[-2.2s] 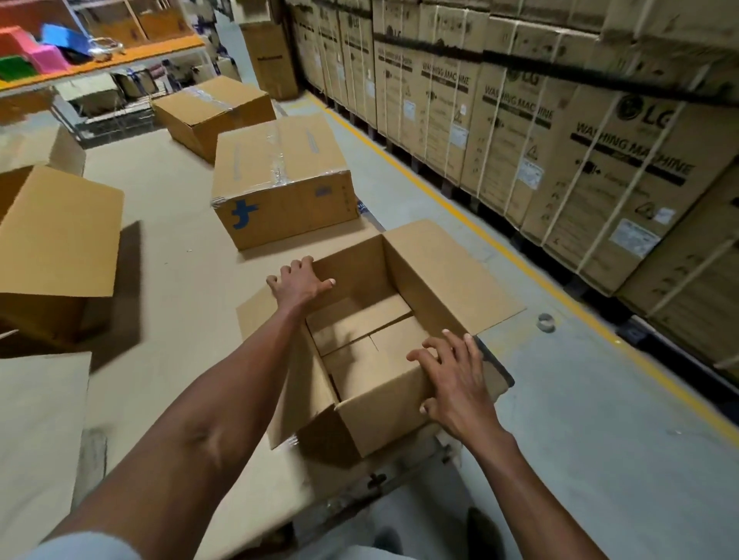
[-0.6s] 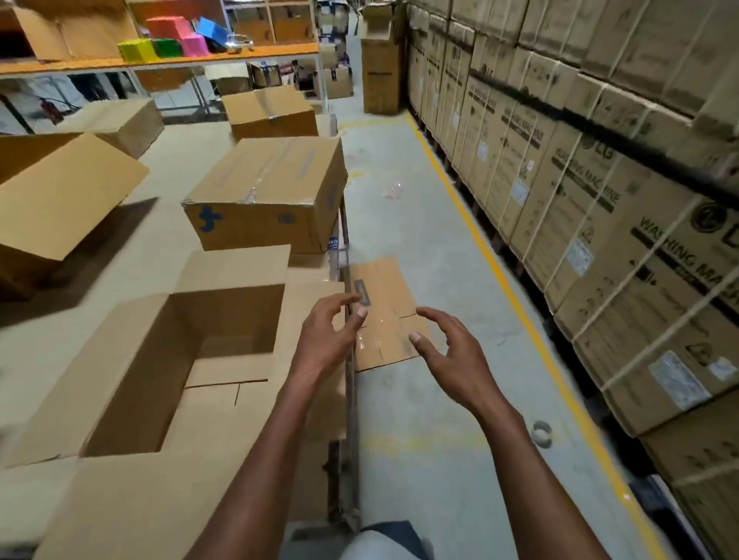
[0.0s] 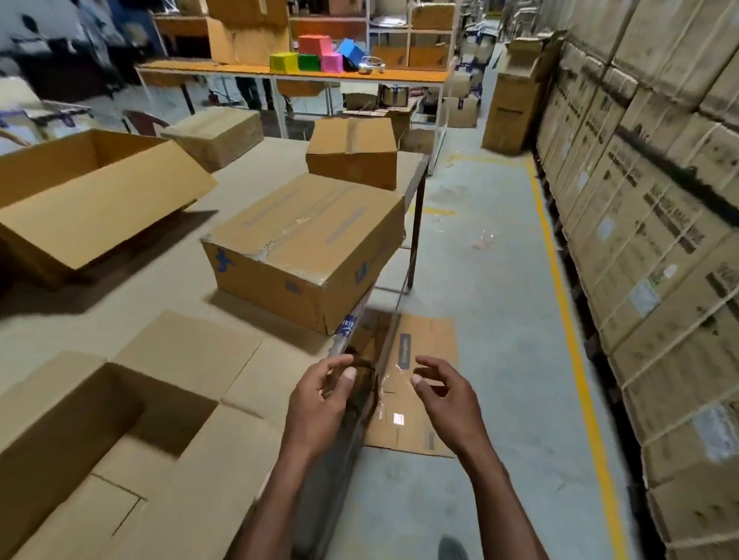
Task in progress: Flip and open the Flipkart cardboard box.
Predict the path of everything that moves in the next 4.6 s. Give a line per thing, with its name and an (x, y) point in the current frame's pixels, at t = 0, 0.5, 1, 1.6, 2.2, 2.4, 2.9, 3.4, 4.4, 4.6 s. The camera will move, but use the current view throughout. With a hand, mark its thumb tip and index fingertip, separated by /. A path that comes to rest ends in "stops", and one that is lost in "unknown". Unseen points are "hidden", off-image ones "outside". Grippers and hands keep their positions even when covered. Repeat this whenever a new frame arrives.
Flipkart cardboard box: (306, 248) (306, 248) (306, 248) (319, 249) (293, 193) (293, 205) (314, 182) (295, 163) (324, 220) (321, 224)
left hand: (351, 370)/(355, 357) (350, 284)/(348, 277) (286, 242)/(279, 241) (277, 246)/(248, 259) (286, 223)/(257, 216) (298, 236)/(276, 237) (264, 154)/(249, 181) (275, 168)/(279, 177) (326, 243)/(299, 253) (315, 254)/(308, 266)
right hand: (416, 377)/(416, 359) (407, 259)/(400, 251) (365, 192)/(358, 187) (354, 191)/(350, 194) (357, 163)/(348, 141) (360, 185)/(356, 166) (363, 91)/(347, 111) (356, 115)/(346, 122) (382, 172)/(376, 181) (382, 170)/(382, 184)

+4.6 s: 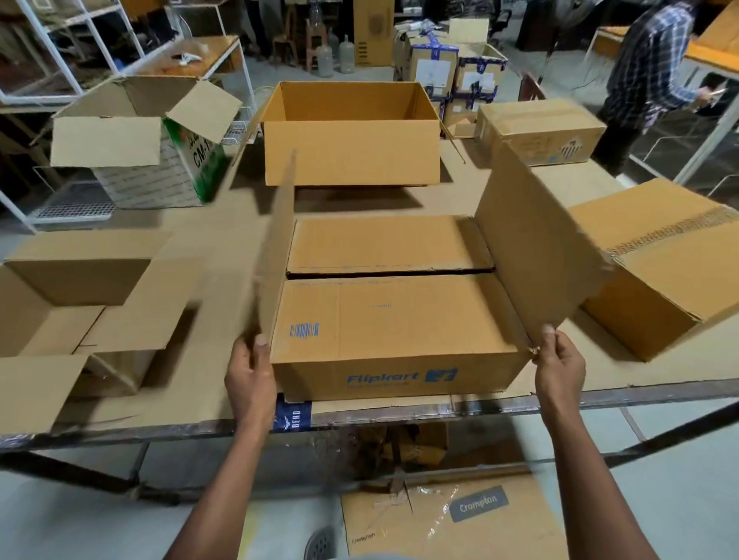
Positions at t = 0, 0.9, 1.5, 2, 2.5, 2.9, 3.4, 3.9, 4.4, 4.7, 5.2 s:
Flipkart cardboard box: (402, 306) (396, 314) (400, 319) (399, 320) (397, 341) (393, 329) (399, 333) (400, 330) (402, 339) (396, 343) (383, 319)
left hand: (260, 335)/(264, 336) (275, 318)/(275, 305) (360, 280)/(348, 273) (334, 287)/(332, 309) (362, 423)/(356, 422) (370, 328)/(365, 343) (356, 259)/(348, 229) (341, 244)/(330, 207) (339, 254)/(332, 225) (351, 253)/(340, 226) (455, 339)/(464, 338)
right hand: (550, 326)/(532, 342) (546, 353)/(551, 341) (537, 367)/(539, 355) (645, 287)/(588, 289) (434, 410)/(433, 362) (419, 417)/(429, 376) (417, 418)/(427, 374) (423, 408)/(425, 372) (421, 408)/(422, 369) (427, 411)/(427, 359) (503, 410)/(529, 386)

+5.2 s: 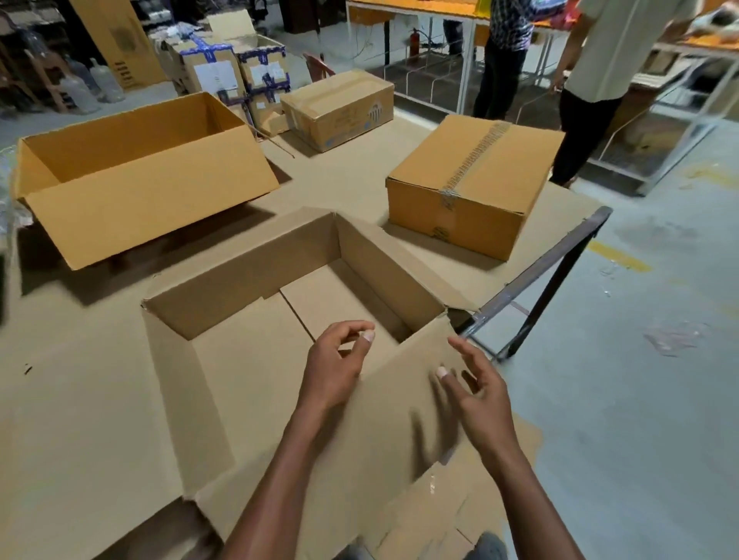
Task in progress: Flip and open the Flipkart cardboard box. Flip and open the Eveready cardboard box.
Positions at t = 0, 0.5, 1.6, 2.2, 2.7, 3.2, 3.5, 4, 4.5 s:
orange Eveready cardboard box: (473, 182) (473, 182) (473, 182) (477, 180) (484, 175) (483, 150) (494, 142) (532, 116) (511, 105)
left hand: (369, 333)/(376, 328) (552, 311)/(563, 304) (516, 166)/(516, 164) (485, 186)/(465, 183) (494, 180)/(478, 186) (502, 189)/(483, 184) (512, 168)/(495, 168) (543, 70)/(487, 108) (524, 130)/(501, 128)
right hand: (438, 370)/(447, 337) (607, 331)/(607, 312) (567, 145)/(562, 138) (518, 133)/(507, 121) (530, 127)/(520, 128) (552, 140)/(551, 118) (566, 116)/(558, 112) (599, 19)/(578, 38) (588, 71)/(583, 61)

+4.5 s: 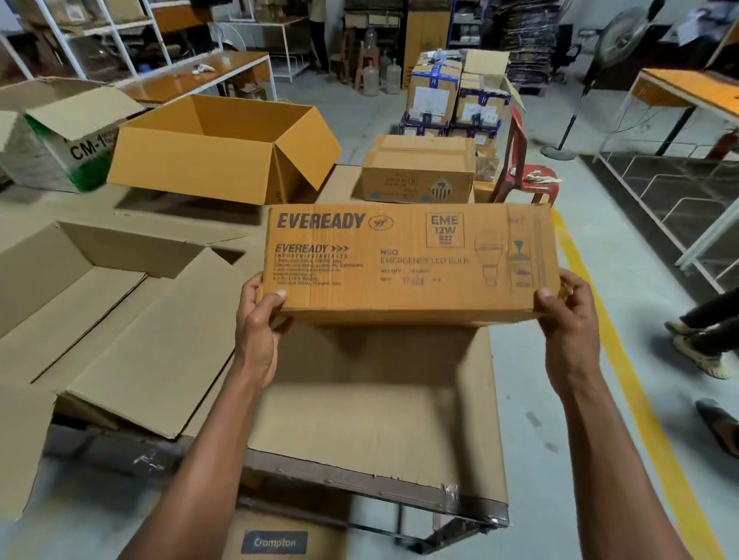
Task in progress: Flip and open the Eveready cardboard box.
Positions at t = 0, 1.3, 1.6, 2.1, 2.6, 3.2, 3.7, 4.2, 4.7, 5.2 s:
orange Eveready cardboard box: (410, 263) (397, 325) (396, 346) (396, 339) (393, 340) (391, 340) (388, 345) (386, 346) (398, 338) (397, 343)
left hand: (283, 294)/(276, 273) (214, 339)/(267, 353) (292, 367)/(292, 398) (368, 388)/(369, 392) (424, 355)/(424, 356) (327, 316)/(306, 287) (318, 365)/(304, 352) (315, 370)/(308, 364) (299, 362)/(277, 336) (303, 358)/(277, 336)
right hand: (542, 292)/(551, 272) (553, 340)/(537, 360) (487, 395)/(481, 376) (464, 429)/(454, 397) (467, 429)/(455, 397) (459, 426)/(452, 394) (440, 393)/(443, 384) (353, 362)/(372, 352) (447, 325)/(490, 304) (481, 352)/(514, 345)

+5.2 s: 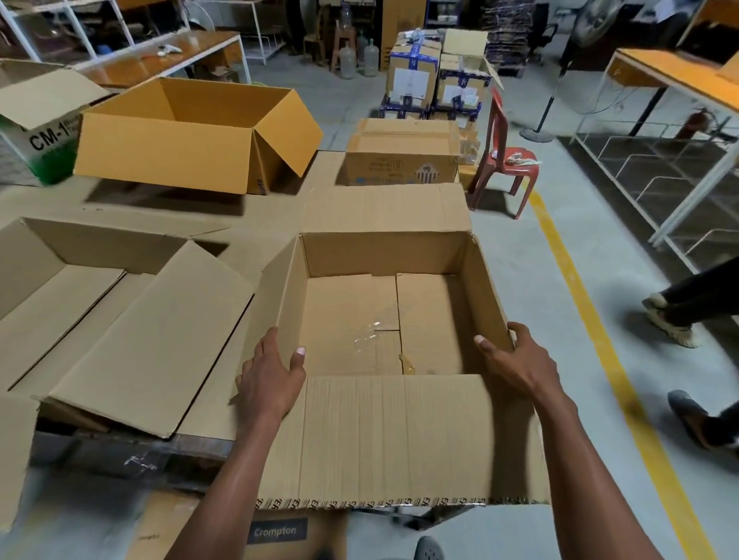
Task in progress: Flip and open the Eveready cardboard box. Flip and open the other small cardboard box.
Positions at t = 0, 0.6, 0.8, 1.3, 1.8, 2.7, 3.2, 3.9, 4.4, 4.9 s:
orange Eveready cardboard box: (390, 329) (385, 327) (486, 131) stops
small taped box with blue print: (403, 151) (403, 151) (403, 151) (403, 151) (403, 151) (403, 151) (403, 151) (412, 157) (406, 135) (397, 119)
left hand: (300, 349)/(272, 328) (348, 359)/(328, 332) (455, 371)/(452, 351) (713, 402)/(720, 397) (637, 260)/(639, 259) (532, 161)/(528, 164) (460, 130)/(461, 129) (433, 143)/(418, 157) (441, 137)/(428, 134) (446, 143)/(432, 133)
right hand: (477, 334)/(508, 325) (518, 366)/(530, 346) (578, 392)/(581, 370) outside (679, 269)/(671, 264) (542, 151)/(535, 149) (473, 126)/(468, 122) (429, 120)/(421, 126) (435, 111)/(422, 105) (436, 115)/(431, 105)

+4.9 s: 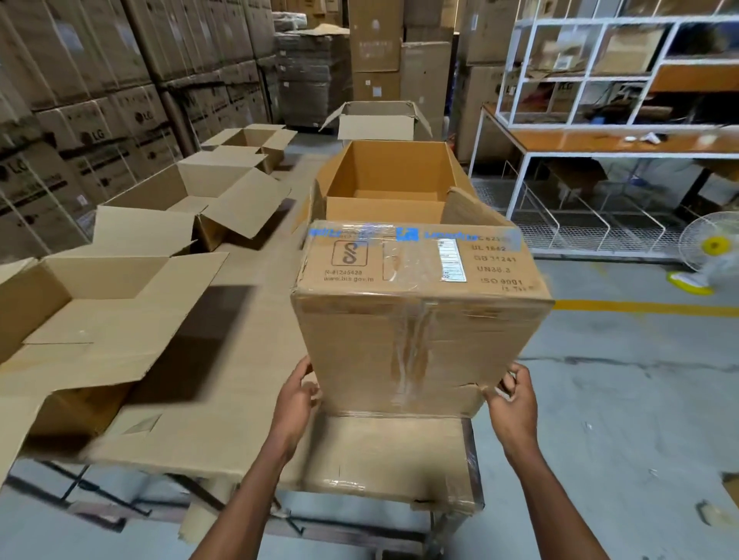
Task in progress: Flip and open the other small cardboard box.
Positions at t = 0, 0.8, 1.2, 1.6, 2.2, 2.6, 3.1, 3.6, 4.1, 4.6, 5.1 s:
small taped box with blue print: (418, 314) (407, 289) (397, 364) (392, 371) (384, 380) (373, 376) (383, 374) (395, 371) (392, 370) (395, 386) (392, 391)
left hand: (310, 385)/(321, 350) (316, 257)/(310, 238) (313, 403)/(304, 363) (331, 425)/(303, 376) (279, 377)/(280, 348) (264, 397)/(259, 379) (282, 397)/(270, 389) (357, 376)/(350, 348) (399, 362)/(388, 355) (375, 395)/(376, 410) (362, 484)/(373, 430)
right hand: (482, 388)/(492, 366) (515, 259)/(492, 258) (475, 410)/(482, 370) (457, 461)/(466, 412) (466, 443)/(488, 398) (456, 420)/(459, 382) (333, 427)/(339, 403) (456, 392)/(475, 362) (494, 405)/(497, 403) (495, 374)/(486, 375) (427, 472)/(403, 436)

